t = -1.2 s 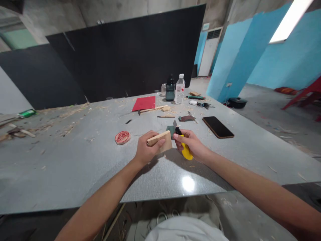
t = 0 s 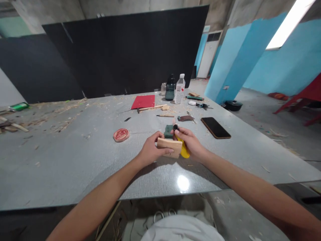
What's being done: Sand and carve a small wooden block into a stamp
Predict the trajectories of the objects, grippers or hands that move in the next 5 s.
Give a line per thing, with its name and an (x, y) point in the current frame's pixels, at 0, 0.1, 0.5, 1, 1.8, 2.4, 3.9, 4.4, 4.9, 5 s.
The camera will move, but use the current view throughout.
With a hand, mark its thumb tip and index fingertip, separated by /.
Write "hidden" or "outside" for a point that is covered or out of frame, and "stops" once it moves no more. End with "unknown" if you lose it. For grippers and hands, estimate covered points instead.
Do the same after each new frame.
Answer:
small wooden block: (170, 147) (168, 144) (162, 141) (163, 139) (157, 137) (162, 137) (154, 131) (142, 135) (143, 140) (146, 138)
yellow utility knife: (182, 145) (187, 139) (183, 144) (182, 153) (186, 140) (186, 141) (187, 143) (193, 124) (182, 151) hidden
left hand: (175, 152)/(164, 144) (174, 149)/(161, 144) (162, 145)/(162, 140) (160, 144)/(162, 139) (160, 137)/(160, 136) (163, 141)/(161, 144) (155, 135)/(161, 130) (143, 144)/(149, 138) (143, 141)/(142, 135) (145, 145)/(146, 138)
right hand: (174, 131)/(173, 133) (182, 124)/(180, 129) (177, 128)/(178, 137) (168, 143)/(173, 153) (170, 135)/(173, 145) (170, 130)/(175, 136) (164, 132)/(166, 138) (179, 108)/(183, 113) (149, 144)/(152, 152) (155, 131)/(162, 138)

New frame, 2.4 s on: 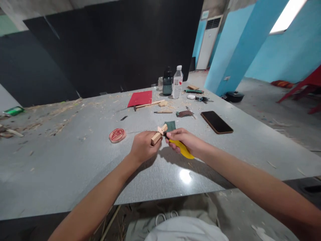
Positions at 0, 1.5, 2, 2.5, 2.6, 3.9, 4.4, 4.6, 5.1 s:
small wooden block: (159, 135) (150, 130) (136, 134) (135, 140) (139, 139) (145, 136) (150, 145) (156, 165) (147, 129)
yellow utility knife: hidden hidden hidden (163, 166) hidden hidden (183, 161) hidden (204, 118)
left hand: (160, 139)/(158, 143) (151, 133)/(158, 127) (137, 144)/(143, 137) (137, 142)/(135, 135) (139, 145)/(139, 138) (146, 134)/(142, 133) (146, 152)/(149, 143) (150, 163)/(152, 152) (148, 122)/(143, 122)
right hand: (167, 126)/(172, 133) (161, 130)/(163, 135) (176, 103)/(180, 108) (141, 146)/(147, 154) (149, 130)/(157, 137) (163, 121)/(165, 128) (155, 138)/(161, 148) (176, 109)/(181, 117) (175, 122)/(176, 126)

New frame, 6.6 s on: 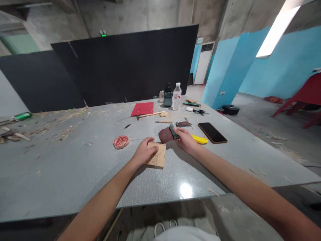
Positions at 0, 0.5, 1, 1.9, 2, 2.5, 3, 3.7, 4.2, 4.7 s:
small wooden block: (156, 155) (154, 161) stops
green-backed folded sandpaper: (169, 134) (165, 149) (165, 153) (162, 148) (163, 149) (167, 159) (168, 159) (165, 155) (165, 160) (164, 158)
left hand: (159, 148)/(155, 140) (161, 147)/(161, 138) (158, 140)/(157, 144) (159, 141)/(156, 151) (161, 143)/(160, 147) (161, 144)/(157, 152) (161, 142)/(159, 152) (161, 144)/(162, 146) stops
right hand: (171, 128)/(172, 130) (162, 137)/(161, 139) (162, 144)/(161, 144) (162, 146)/(161, 147) (163, 145)/(162, 145) (163, 145)/(162, 147) (163, 147)/(163, 149) (162, 147)/(160, 147) (164, 145)/(162, 147) (164, 145)/(163, 146)

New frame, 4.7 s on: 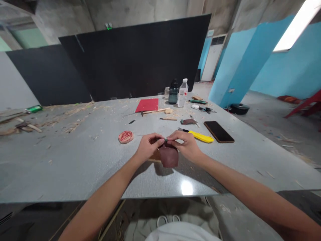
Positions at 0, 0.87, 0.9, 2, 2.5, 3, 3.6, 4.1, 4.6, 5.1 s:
small wooden block: (155, 157) (155, 157) (155, 157) (158, 152) (166, 142) (160, 148) (160, 148) (165, 140) (167, 138) (169, 135)
green-backed folded sandpaper: (169, 153) (167, 147) (167, 148) (177, 128) (174, 129) (161, 137) (161, 137) (168, 130) (160, 138) (161, 138)
left hand: (165, 140)/(165, 140) (165, 140)/(165, 139) (165, 139)/(164, 139) (161, 148)/(152, 144) (166, 147)/(160, 137) (167, 146)/(165, 149) (167, 146)/(165, 146) (168, 143)/(165, 145) unknown
right hand: (168, 141)/(167, 142) (167, 141)/(166, 140) (167, 141)/(166, 139) (175, 128)/(173, 126) (175, 132)/(169, 127) (167, 143)/(159, 141) (166, 144)/(159, 141) (167, 139)/(160, 135) (168, 143)/(160, 142) (166, 142)/(159, 141)

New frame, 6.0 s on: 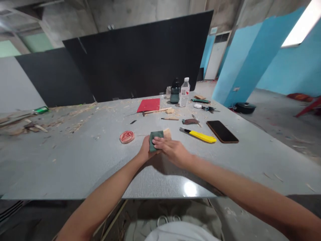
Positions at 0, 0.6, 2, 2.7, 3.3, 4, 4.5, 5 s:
small wooden block: (165, 137) (165, 140) (158, 137) (154, 134) (152, 136) (156, 139) (158, 141) (156, 143)
green-backed folded sandpaper: (156, 141) (171, 129) (170, 131) (170, 131) (168, 130) (173, 128) (169, 129) (155, 138)
left hand: (166, 146)/(164, 143) (166, 144)/(164, 146) (157, 138)/(156, 138) (160, 137)/(155, 133) (154, 132)/(155, 130) (162, 138)/(160, 134) (164, 141)/(162, 136) (165, 146)/(164, 138)
right hand: (164, 144)/(156, 143) (173, 131)/(169, 127) (173, 132)/(169, 127) (173, 132)/(170, 128) (173, 132)/(170, 128) (176, 129)/(173, 125) (174, 131)/(171, 125) (165, 144)/(159, 140)

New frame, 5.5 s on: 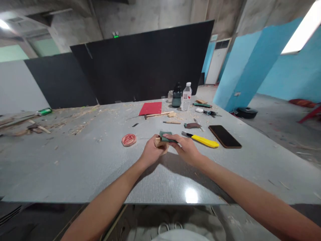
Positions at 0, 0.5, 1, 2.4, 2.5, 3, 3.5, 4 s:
yellow utility knife: (201, 140) (201, 140) (198, 138) (176, 136) (184, 129) (175, 146) (177, 158) (184, 153)
green-backed folded sandpaper: (167, 137) (177, 130) (173, 134) stops
left hand: (167, 147)/(164, 141) (167, 148)/(163, 141) (170, 154)/(169, 147) (163, 143)/(159, 147) (163, 144)/(158, 149) (162, 144)/(161, 143) (164, 145)/(167, 137) (166, 145)/(166, 137)
right hand: (170, 142)/(164, 137) (177, 132)/(176, 124) (194, 140)/(197, 139) (172, 135)/(175, 135) (181, 129)/(184, 133) (166, 147)/(171, 149) (165, 153)/(165, 154) (170, 143)/(174, 153)

